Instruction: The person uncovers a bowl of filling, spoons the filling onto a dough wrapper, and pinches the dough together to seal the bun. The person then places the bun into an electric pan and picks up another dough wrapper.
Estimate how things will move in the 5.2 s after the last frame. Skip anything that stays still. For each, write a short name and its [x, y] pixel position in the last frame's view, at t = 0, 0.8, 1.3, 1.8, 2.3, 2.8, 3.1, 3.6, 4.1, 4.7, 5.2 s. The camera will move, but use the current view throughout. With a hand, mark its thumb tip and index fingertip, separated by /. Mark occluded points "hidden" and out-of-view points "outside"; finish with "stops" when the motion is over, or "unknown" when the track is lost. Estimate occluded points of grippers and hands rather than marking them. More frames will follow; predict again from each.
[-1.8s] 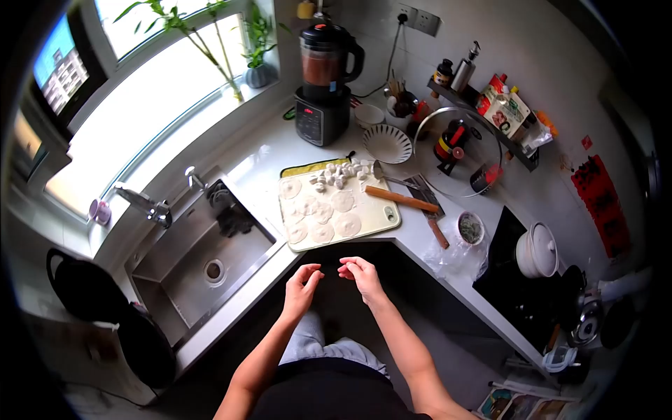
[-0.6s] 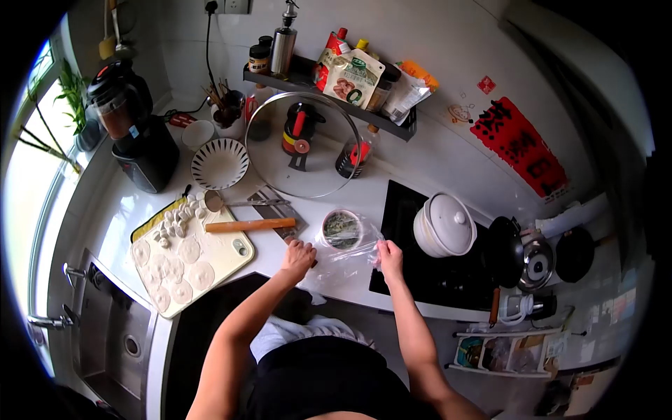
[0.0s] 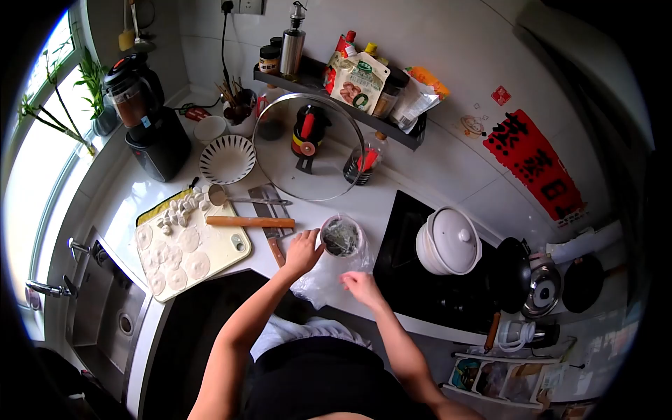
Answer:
clear plastic bag: [330, 273] [334, 239] [336, 237] [335, 238] [334, 232] [303, 238] [319, 243] stops
pink bowl of green filling: [341, 237] [341, 237] [343, 238] [341, 237] [347, 255] [332, 252] [220, 246] [118, 242] stops
left hand: [325, 246]/[317, 230] [311, 236]/[312, 230] [312, 239]/[316, 225] [321, 261]/[320, 255] [316, 244]/[319, 226] [287, 250]/[291, 238] [187, 256]/[191, 246] [111, 272]/[107, 264] [117, 255]/[114, 245] [180, 192]/[182, 186] [224, 131]/[225, 134]
right hand: [346, 277]/[341, 277] [363, 224]/[364, 206] [365, 255]/[365, 235] [357, 244]/[353, 243] [368, 258]/[363, 255] [355, 254]/[347, 250] [237, 241]/[231, 237] [121, 237]/[122, 238] [126, 230]/[130, 223] [248, 130]/[247, 130] [241, 118]/[239, 118]

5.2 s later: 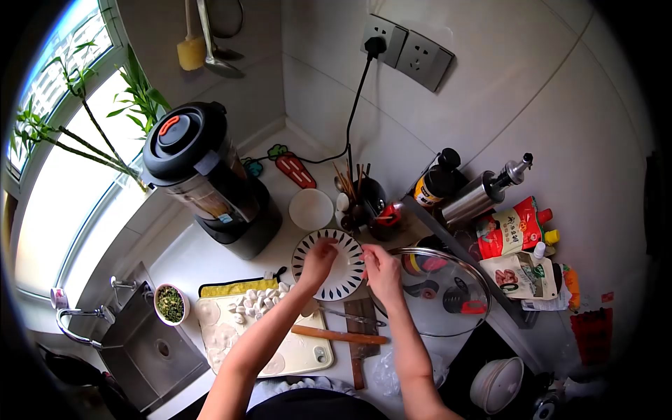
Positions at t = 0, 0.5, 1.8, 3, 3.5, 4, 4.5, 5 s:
small metal spoon: hidden hidden [303, 350] [255, 363] [172, 319] [164, 308] [181, 301] [175, 300]
round dough wrapper: [273, 363] [273, 363] [273, 363] [230, 353] [191, 353] [162, 345] [157, 340] [149, 328]
left hand: [336, 247]/[335, 245] [337, 246]/[337, 250] [260, 355]/[257, 353] [203, 348]/[222, 333] [179, 348]/[190, 340] [150, 340]/[157, 332] [145, 336]/[151, 327] [137, 326]/[142, 315]
right hand: [368, 254]/[364, 248] [365, 273]/[356, 273] [309, 341]/[307, 350] [251, 358]/[251, 346] [183, 329]/[178, 320] [171, 314]/[169, 309] [188, 298]/[186, 297] [183, 297]/[182, 297]

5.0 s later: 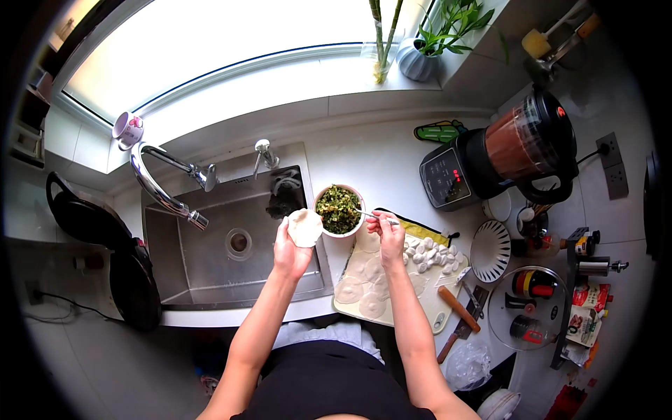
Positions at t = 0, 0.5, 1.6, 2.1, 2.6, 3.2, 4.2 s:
small metal spoon: [363, 212] [365, 213] [364, 209] [347, 222] [355, 219] [345, 208] [356, 211]
round dough wrapper: [304, 228] [306, 218] [308, 209] [329, 208] [316, 211] [301, 215] [302, 219]
left hand: [285, 218]/[305, 209] [286, 207]/[305, 199] [286, 198]/[307, 190] [304, 197]/[332, 188] [294, 198]/[318, 192] [278, 202]/[303, 195] [280, 207]/[305, 200]
right hand: [382, 215]/[374, 212] [385, 217]/[376, 214] [386, 215]/[377, 210] [359, 241]/[355, 232] [368, 235]/[365, 223] [361, 229]/[354, 217] [374, 213]/[365, 210]

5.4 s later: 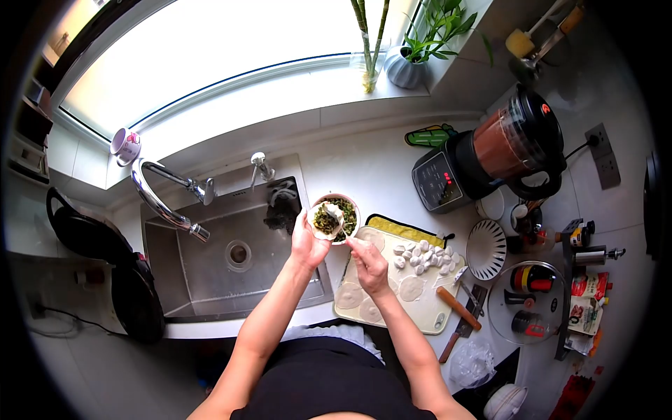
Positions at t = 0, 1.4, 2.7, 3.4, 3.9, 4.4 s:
small metal spoon: [340, 231] [336, 234] [354, 224] [357, 222] stops
round dough wrapper: [326, 220] [324, 222] [311, 224] stops
left hand: [304, 209]/[327, 200] [303, 206]/[328, 200] [293, 210]/[316, 204] stops
right hand: [354, 252]/[351, 239] [347, 258]/[339, 247] [361, 245]/[360, 231] [375, 227]/[366, 223] [373, 230]/[364, 225] [380, 230]/[371, 225]

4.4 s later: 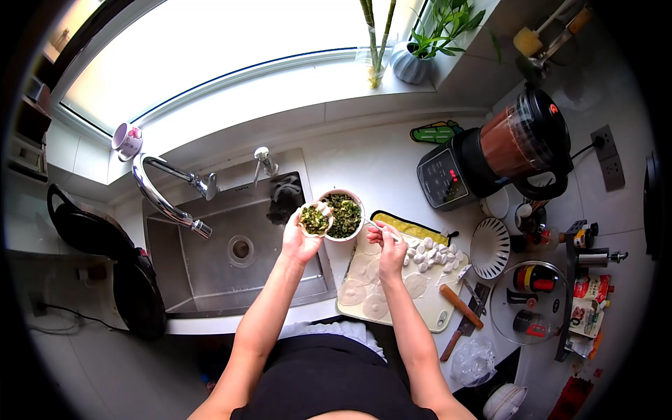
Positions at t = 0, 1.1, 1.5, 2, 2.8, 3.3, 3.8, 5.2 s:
small metal spoon: [365, 220] [328, 232] [327, 232] [357, 226] hidden hidden hidden hidden
round dough wrapper: [314, 219] [326, 216] [323, 219] [315, 215] [324, 207] [325, 208] [331, 215] [337, 215]
left hand: [302, 208]/[317, 200] [313, 203]/[327, 200] [311, 207]/[325, 203] [303, 202]/[319, 197] [310, 195]/[325, 189] [309, 196]/[324, 189] [317, 199]/[336, 194] [342, 212]/[346, 201]
right hand: [385, 227]/[376, 222] [337, 262]/[334, 246] [336, 264]/[333, 248] [362, 246]/[362, 231] [345, 227]/[342, 214] [352, 223]/[351, 212] stops

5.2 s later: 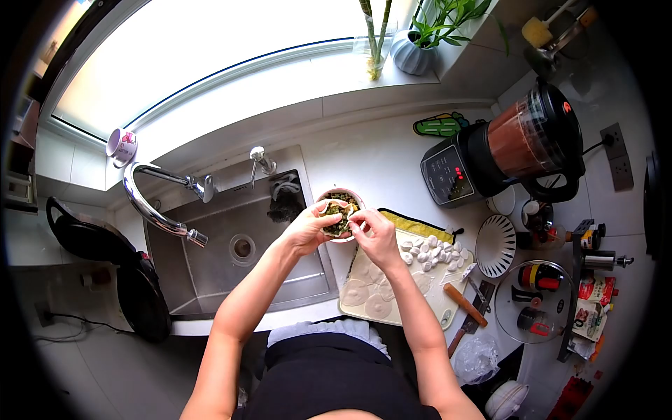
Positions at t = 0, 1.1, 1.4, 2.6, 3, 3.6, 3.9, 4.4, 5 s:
round dough wrapper: [336, 218] [337, 218] [337, 219] [340, 223] [336, 227] [352, 224] [352, 221] [348, 221] [341, 225]
left hand: [341, 215]/[345, 203] [341, 218]/[349, 207] [342, 218]/[347, 204] [334, 202]/[348, 210] [331, 205]/[342, 210] [338, 207]/[358, 209] [346, 209]/[358, 206] [350, 215]/[354, 204] [344, 220]/[352, 213]
right hand: [353, 224]/[354, 218] [354, 223]/[355, 218] [357, 224]/[356, 220] [357, 226]/[357, 221] [354, 231]/[353, 228] [368, 229]/[367, 225] [369, 228]/[369, 222] [364, 229]/[365, 223] [356, 230]/[356, 225]

